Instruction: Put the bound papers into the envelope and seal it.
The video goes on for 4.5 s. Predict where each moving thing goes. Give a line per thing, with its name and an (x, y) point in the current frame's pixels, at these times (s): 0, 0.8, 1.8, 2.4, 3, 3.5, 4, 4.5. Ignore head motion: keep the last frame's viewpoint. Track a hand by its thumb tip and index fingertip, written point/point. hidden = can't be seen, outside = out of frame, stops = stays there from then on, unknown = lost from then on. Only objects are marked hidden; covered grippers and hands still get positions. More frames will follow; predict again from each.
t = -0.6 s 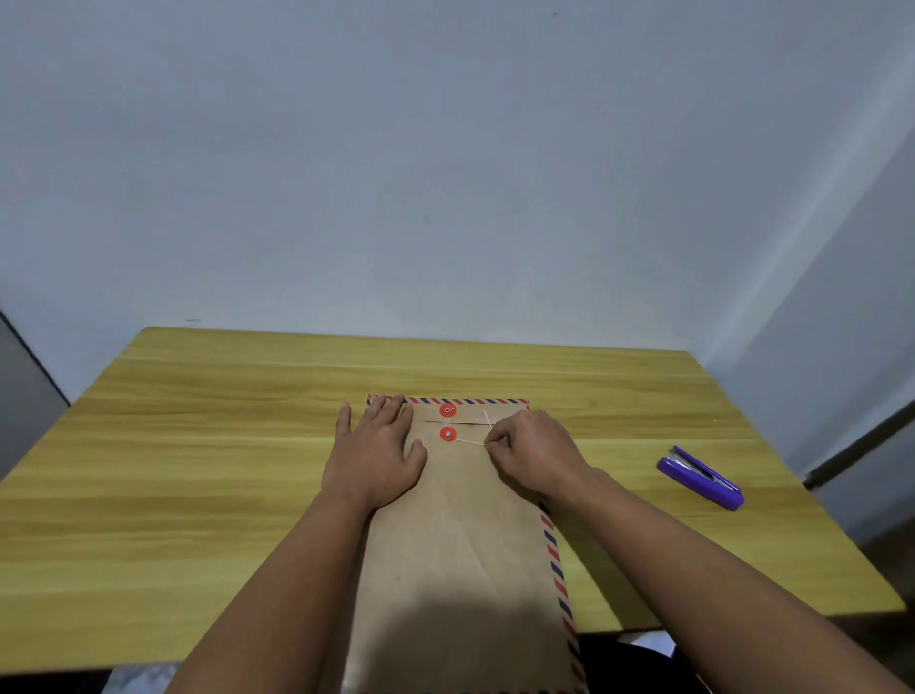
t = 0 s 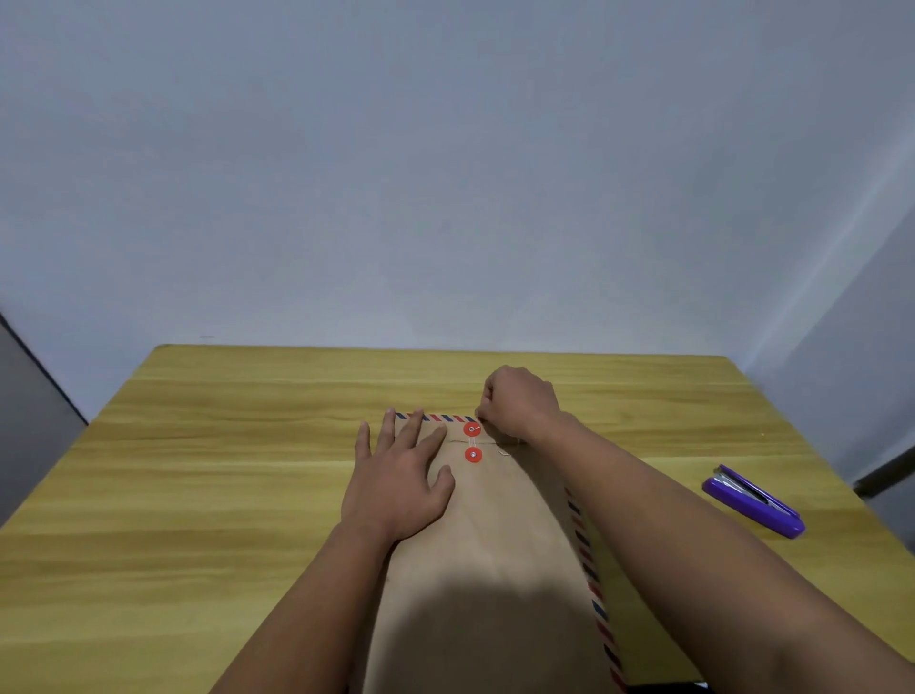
left hand: (446, 467)/(442, 425) (432, 462)/(430, 422) (429, 463)/(431, 423) (430, 463)/(430, 423) stops
right hand: (488, 411)/(491, 414) (520, 458)/(524, 479) (464, 409)/(465, 416) (487, 457)/(491, 468) (471, 460)/(474, 467) (462, 472)/(452, 478) (534, 436)/(565, 407) (538, 479)/(547, 485)

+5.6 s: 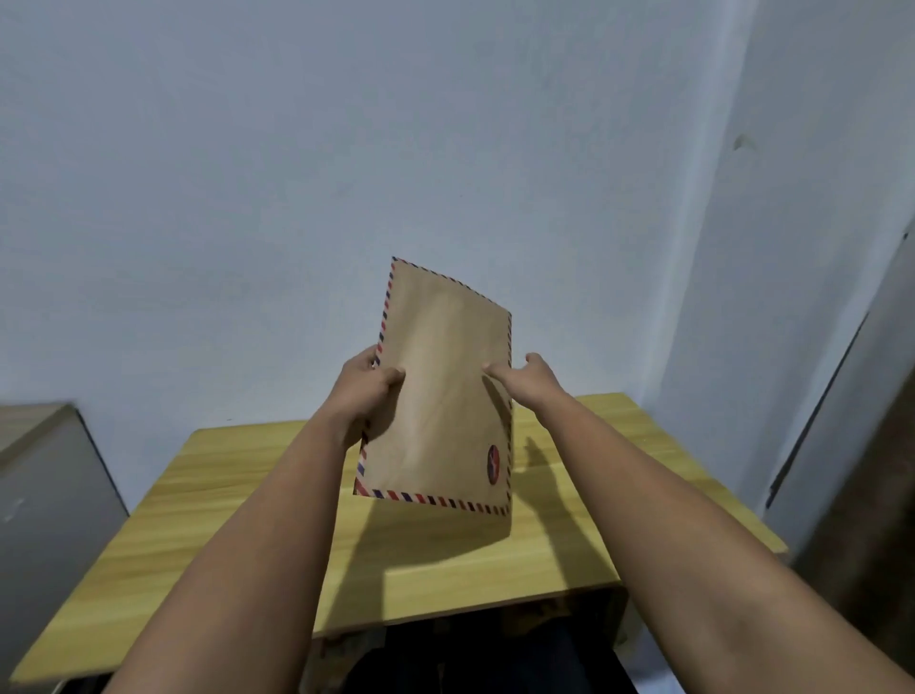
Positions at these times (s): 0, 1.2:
brown airmail envelope with string closure: (442, 392) (440, 490)
left hand: (396, 374)/(405, 360) (423, 481)/(405, 458)
right hand: (486, 360)/(525, 357) (451, 472)/(470, 450)

